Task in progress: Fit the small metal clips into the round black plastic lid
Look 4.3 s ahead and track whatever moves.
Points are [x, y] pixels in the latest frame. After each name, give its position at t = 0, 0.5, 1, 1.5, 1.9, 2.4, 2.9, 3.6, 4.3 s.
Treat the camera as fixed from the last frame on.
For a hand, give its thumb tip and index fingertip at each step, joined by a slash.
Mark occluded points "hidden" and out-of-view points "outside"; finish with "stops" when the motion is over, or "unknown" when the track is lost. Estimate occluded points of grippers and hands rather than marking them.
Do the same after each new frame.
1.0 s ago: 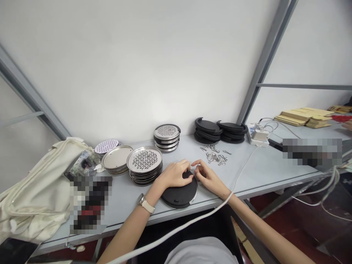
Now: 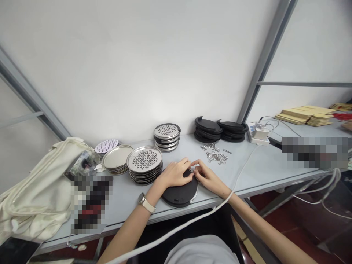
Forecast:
right hand: [194, 170]/[191, 168] [194, 169]/[192, 165] [195, 167]/[192, 164] [196, 166]/[194, 164] [194, 169]/[191, 165] [194, 169]/[192, 165] [194, 169]/[193, 167] [194, 170]/[194, 174] [194, 169]/[195, 174]

